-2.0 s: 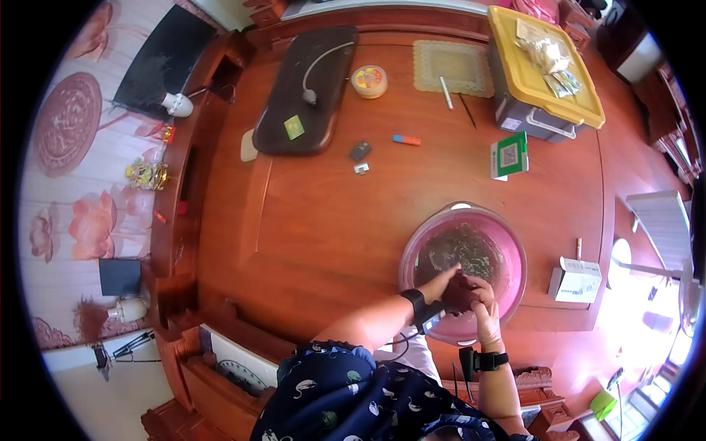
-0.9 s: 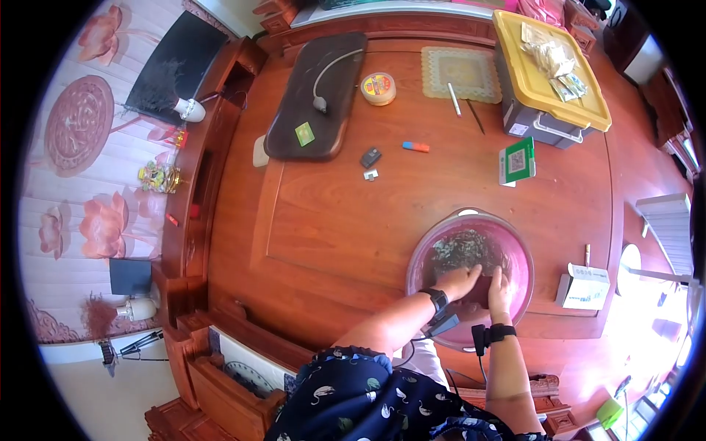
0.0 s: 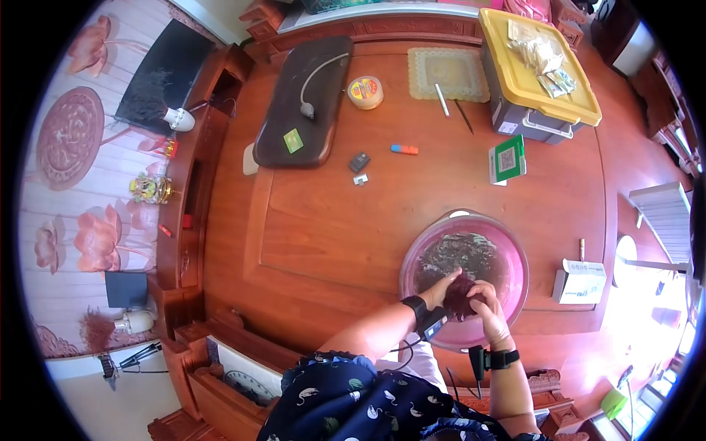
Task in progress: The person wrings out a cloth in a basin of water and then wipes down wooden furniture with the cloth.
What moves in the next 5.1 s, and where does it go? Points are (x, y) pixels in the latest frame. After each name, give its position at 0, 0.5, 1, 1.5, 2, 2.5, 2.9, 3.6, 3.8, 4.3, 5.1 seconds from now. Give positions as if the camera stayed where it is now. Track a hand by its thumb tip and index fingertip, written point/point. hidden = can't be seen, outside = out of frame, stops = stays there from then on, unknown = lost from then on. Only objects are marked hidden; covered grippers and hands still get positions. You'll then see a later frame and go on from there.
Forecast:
dark red cloth: (459, 297) (476, 296) (472, 303) (467, 285) (468, 279) (456, 286) (471, 310) (474, 309) (475, 310) (473, 313) (467, 300)
left hand: (459, 268)/(474, 282) (474, 274)/(483, 282) (477, 273)/(482, 285) (441, 261)/(435, 250) (428, 248)/(429, 242) (427, 282)/(445, 263) (481, 315)/(505, 305) (474, 278)/(480, 293) (478, 280)/(489, 294) (484, 282)/(492, 293) (474, 266)/(464, 275)
right hand: (471, 307)/(472, 297) (476, 292)/(483, 283) (489, 280)/(489, 280) (494, 300)/(504, 283) (503, 309)/(509, 286) (467, 321)/(467, 304) (449, 317)/(484, 287) (500, 310)/(496, 299) (484, 318)/(492, 299) (469, 322)/(485, 313) (504, 291)/(493, 291)

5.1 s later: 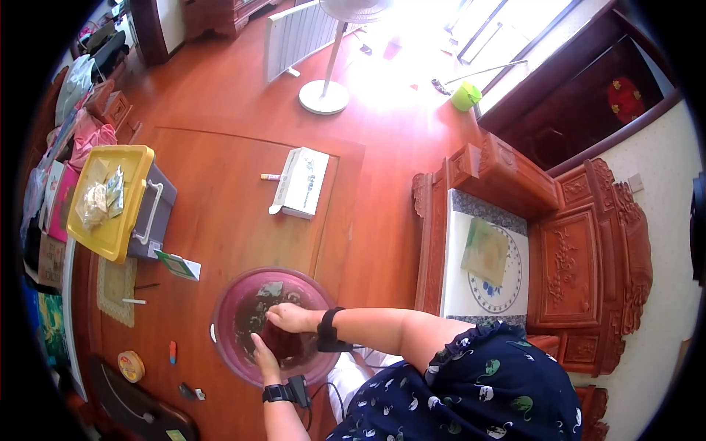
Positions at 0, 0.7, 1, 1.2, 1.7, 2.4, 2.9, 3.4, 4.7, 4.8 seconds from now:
dark red cloth: (282, 342) (279, 327) (280, 339) (278, 351) (259, 356) (281, 336) (281, 351) (277, 352) (266, 338) (268, 342)
left hand: (251, 333)/(267, 333) (266, 347)/(258, 334) (265, 352)/(259, 336) (268, 365)/(260, 346) (238, 385)/(228, 375) (295, 366)/(281, 360) (269, 356)/(289, 344) (261, 346)/(281, 341) (293, 343)/(279, 339) (297, 347)/(280, 344)
right hand: (267, 315)/(271, 320) (299, 324)/(291, 316) (311, 330)/(286, 304) (302, 350)/(270, 320) (286, 339)/(280, 327) (265, 319)/(269, 303) (267, 342)/(262, 330) (292, 379)/(280, 371) (266, 348)/(267, 332) (266, 348)/(267, 332)

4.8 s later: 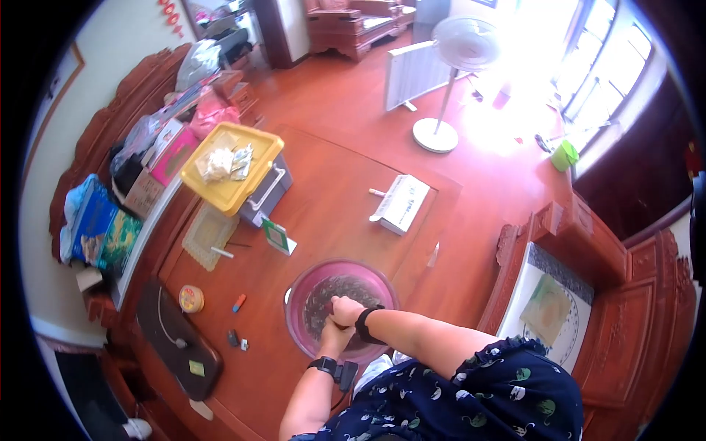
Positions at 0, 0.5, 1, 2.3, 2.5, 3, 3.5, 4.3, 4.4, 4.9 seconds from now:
dark red cloth: (333, 312) (332, 328) (332, 316) (348, 311) (345, 314) (345, 338) (308, 434) outside outside outside
left hand: (356, 323)/(342, 317) (330, 319)/(346, 327) (345, 323)/(346, 327) (359, 323)/(347, 320) (360, 329)/(341, 324) (334, 346)/(332, 340) (288, 430)/(286, 423) outside outside outside
right hand: (330, 315)/(336, 305) (325, 305)/(313, 293) (318, 296)/(318, 302) (335, 300)/(338, 301) (335, 301)/(339, 294) (347, 324)/(339, 319) (308, 431)/(298, 425) outside outside outside

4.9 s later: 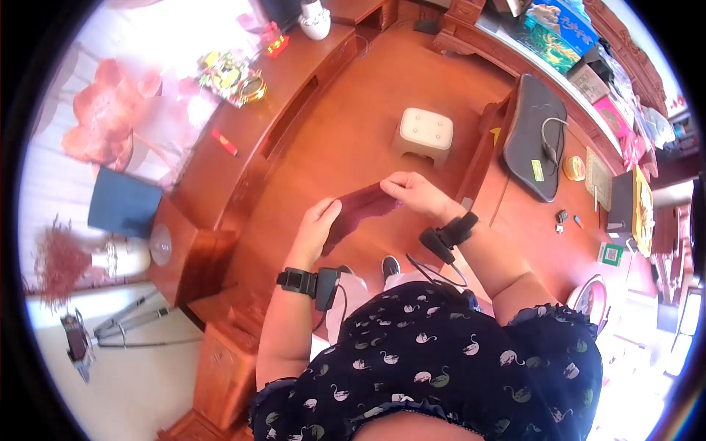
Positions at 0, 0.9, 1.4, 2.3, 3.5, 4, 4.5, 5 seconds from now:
dark red cloth: (357, 209) (360, 74) (421, 34) (407, 48) (335, 116) (343, 163) (305, 186) (286, 188)
left hand: (341, 205)/(347, 206) (358, 53)/(358, 59) (428, 33)/(428, 34) (415, 45)/(415, 52) (342, 120)/(345, 126) (351, 168)/(353, 171) (313, 186)/(318, 191) (288, 195)/(289, 200)
right hand: (383, 185)/(378, 194) outside outside (405, 47)/(410, 57) (326, 111)/(328, 122) (333, 155)/(335, 166) (293, 177)/(297, 185) (273, 182)/(276, 190)

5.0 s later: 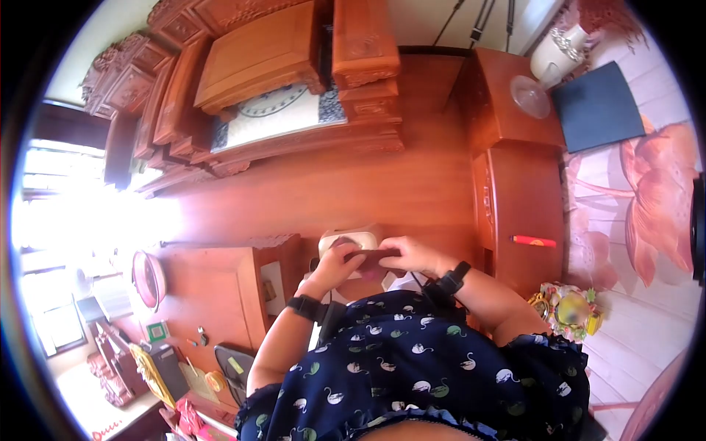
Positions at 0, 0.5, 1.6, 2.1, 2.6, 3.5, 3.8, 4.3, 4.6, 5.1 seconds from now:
dark red cloth: (367, 263) (333, 220) (309, 147) (333, 159) (345, 176) (340, 171) (359, 165) (380, 158) (403, 133) (421, 143)
left hand: (362, 259)/(361, 253) (317, 212)/(323, 204) (304, 146)/(309, 142) (318, 156)/(321, 153) (328, 171)/(323, 168) (334, 170)/(347, 166) (343, 160)/(353, 156) (366, 152)/(370, 149) (346, 139)/(351, 127) (346, 142)/(353, 125)
right hand: (382, 263)/(378, 256) (327, 215)/(325, 216) (315, 148)/(312, 149) (333, 154)/(332, 156) (344, 160)/(342, 160) (334, 182)/(336, 175) (353, 166)/(349, 163) (390, 151)/(389, 147) (382, 134)/(384, 129) (416, 131)/(419, 127)

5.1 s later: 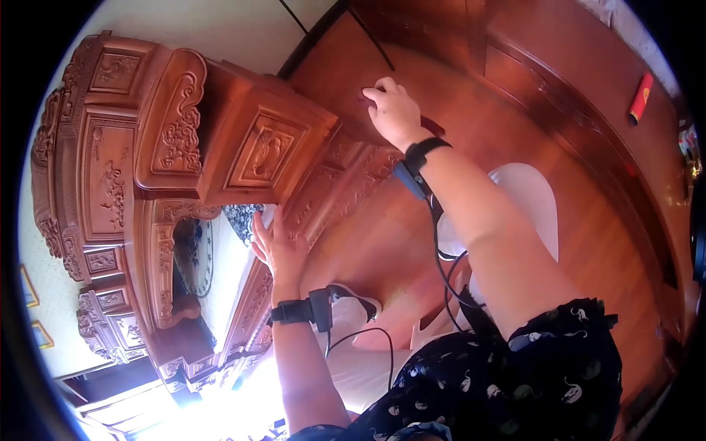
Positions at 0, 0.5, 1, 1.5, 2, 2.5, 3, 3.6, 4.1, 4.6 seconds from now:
dark red cloth: (399, 115) (377, 117) (351, 148) (347, 142) (335, 182) (358, 167) (360, 143) (359, 166) (341, 193) (300, 258)
left hand: (297, 237)/(278, 206) (295, 229)/(278, 199) (293, 232)/(285, 199) (293, 234)/(286, 199) (291, 236)/(287, 199) (290, 235)/(287, 200) (291, 231)/(289, 196) (290, 235)/(287, 200) (282, 246)/(272, 217) (267, 283)/(258, 270)
right hand: (371, 106)/(365, 96) (358, 115)/(348, 100) (334, 149)/(343, 138) (336, 146)/(342, 139) (321, 176)/(325, 169) (359, 156)/(355, 150) (352, 154)/(357, 144) (334, 171)/(341, 159) (349, 172)/(347, 165) (285, 241)/(291, 231)

